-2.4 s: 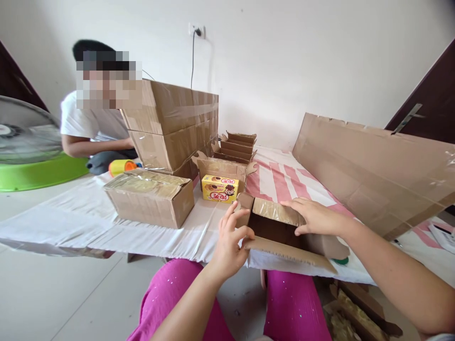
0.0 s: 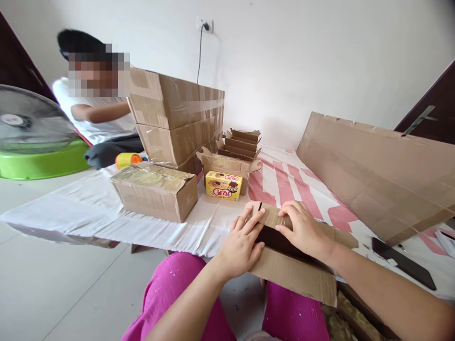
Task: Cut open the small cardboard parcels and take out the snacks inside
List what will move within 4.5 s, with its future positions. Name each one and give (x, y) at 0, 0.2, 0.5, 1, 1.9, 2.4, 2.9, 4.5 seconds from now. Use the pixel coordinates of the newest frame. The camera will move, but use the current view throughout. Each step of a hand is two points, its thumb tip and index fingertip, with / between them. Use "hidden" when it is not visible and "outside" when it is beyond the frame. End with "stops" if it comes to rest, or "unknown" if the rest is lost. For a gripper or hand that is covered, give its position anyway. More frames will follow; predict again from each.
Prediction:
small empty cardboard box: (291, 246) (291, 247) (291, 248) (291, 246) (296, 256) (298, 256) (299, 254) (289, 227)
strip of clear packing tape: (279, 219) (278, 220) (279, 219) (279, 217) (294, 216) (296, 218) (302, 223) hidden
left hand: (260, 242)/(268, 228) (260, 242)/(267, 225) (260, 242)/(267, 227) (261, 243)/(265, 230) (263, 245)/(271, 223) (265, 247)/(269, 232) (267, 246)/(269, 230) (258, 234)/(261, 211)
right hand: (279, 225)/(280, 219) (280, 225)/(282, 228) (283, 214)/(281, 220) (283, 214)/(281, 219) (305, 234)/(303, 242) (300, 237)/(291, 231) (312, 235)/(304, 243) unknown

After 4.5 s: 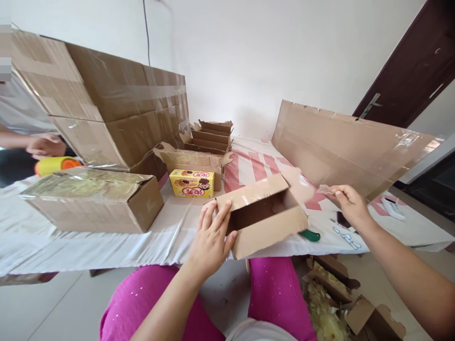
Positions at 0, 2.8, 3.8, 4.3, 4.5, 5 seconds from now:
small empty cardboard box: (262, 217) (200, 204) (198, 190) (197, 175) (196, 169) (193, 166)
left hand: (232, 230)/(232, 206) (186, 216)/(186, 199) (206, 209)/(187, 200) (205, 193)/(187, 183) (205, 190)/(186, 179) (250, 207)/(251, 189)

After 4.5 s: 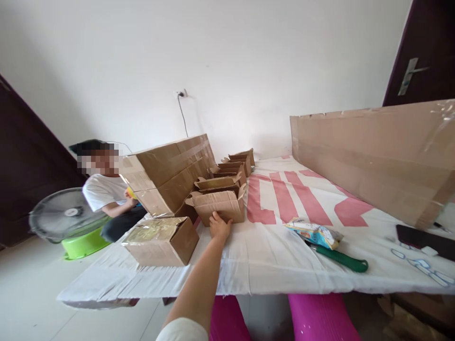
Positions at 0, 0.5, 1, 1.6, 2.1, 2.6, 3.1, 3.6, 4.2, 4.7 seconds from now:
small taped cardboard parcel: (161, 241) (161, 241) (161, 241) (161, 241) (161, 241) (161, 241) (161, 241) (161, 241) (161, 251) (241, 282)
blue snack packet: (314, 234) (314, 234) (299, 207) (267, 208) (255, 229) (251, 228) (220, 226) (218, 221) stops
left hand: (229, 220)/(213, 213) (271, 232)/(269, 213) (276, 195)/(275, 197) (244, 199)/(243, 201) (239, 227)/(232, 223) (234, 233)/(223, 223) (225, 233)/(216, 228) (229, 234)/(219, 225) (165, 257)/(159, 243) (216, 323)/(230, 300)

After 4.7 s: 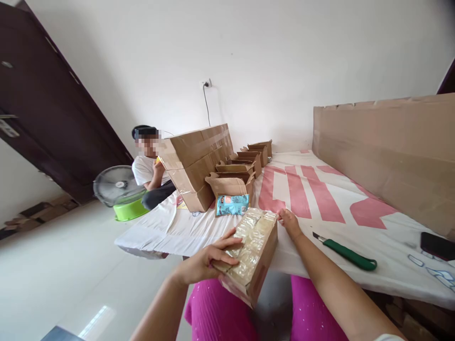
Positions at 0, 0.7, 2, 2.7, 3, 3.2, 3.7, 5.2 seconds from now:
small taped cardboard parcel: (248, 252) (265, 226) (262, 233) (263, 232) (265, 233) (266, 233) (265, 232) (268, 228)
green-handled knife: (346, 253) (346, 253) (270, 213) (293, 220) (317, 218) (299, 212) (298, 218) (324, 202)
left hand: (226, 276)/(238, 263) (237, 219)/(241, 218) (244, 228)/(248, 225) (244, 227)/(248, 224) (244, 226)/(248, 224) (246, 226)/(249, 225) (244, 227)/(249, 224) (252, 239)/(256, 234)
right hand: (280, 209)/(277, 216) (294, 210)/(293, 216) (274, 214)/(268, 209) (296, 219)/(292, 219) (319, 216)/(316, 216) (304, 213)/(299, 209) (302, 219)/(297, 217) (323, 205)/(318, 199)

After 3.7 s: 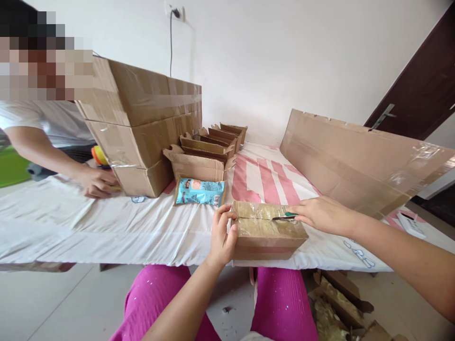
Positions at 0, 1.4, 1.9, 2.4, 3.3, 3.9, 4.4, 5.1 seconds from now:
small taped cardboard parcel: (267, 231) (273, 227) (280, 225) (278, 223) (274, 225) (267, 225) (269, 225) (270, 234)
green-handled knife: (289, 215) (312, 200) hidden hidden hidden hidden hidden hidden
left hand: (235, 224)/(237, 220) (245, 239)/(250, 233) (239, 240)/(243, 230) (255, 250)/(247, 214) (245, 238)/(239, 209) (251, 251)/(246, 231) (243, 238)/(251, 225) (245, 243)/(251, 241)
right hand: (296, 217)/(288, 214) (313, 204)/(306, 198) unknown

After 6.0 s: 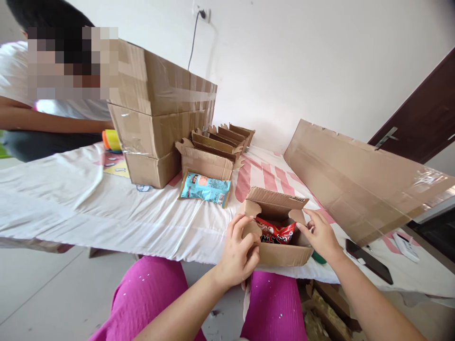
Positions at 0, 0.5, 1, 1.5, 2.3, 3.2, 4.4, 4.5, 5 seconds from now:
left hand: (252, 246)/(259, 244) (258, 250)/(256, 223) (249, 219)/(247, 228) (248, 220)/(248, 227) (245, 222)/(250, 226) (246, 223)/(249, 227) (247, 218)/(248, 227) stops
right hand: (299, 222)/(301, 210) (304, 212)/(303, 215) (318, 230)/(320, 222) (288, 229)/(285, 222) (278, 221)/(272, 215) (276, 227)/(270, 222) (253, 217)/(252, 222) (253, 218)/(252, 223) (255, 233)/(252, 237)

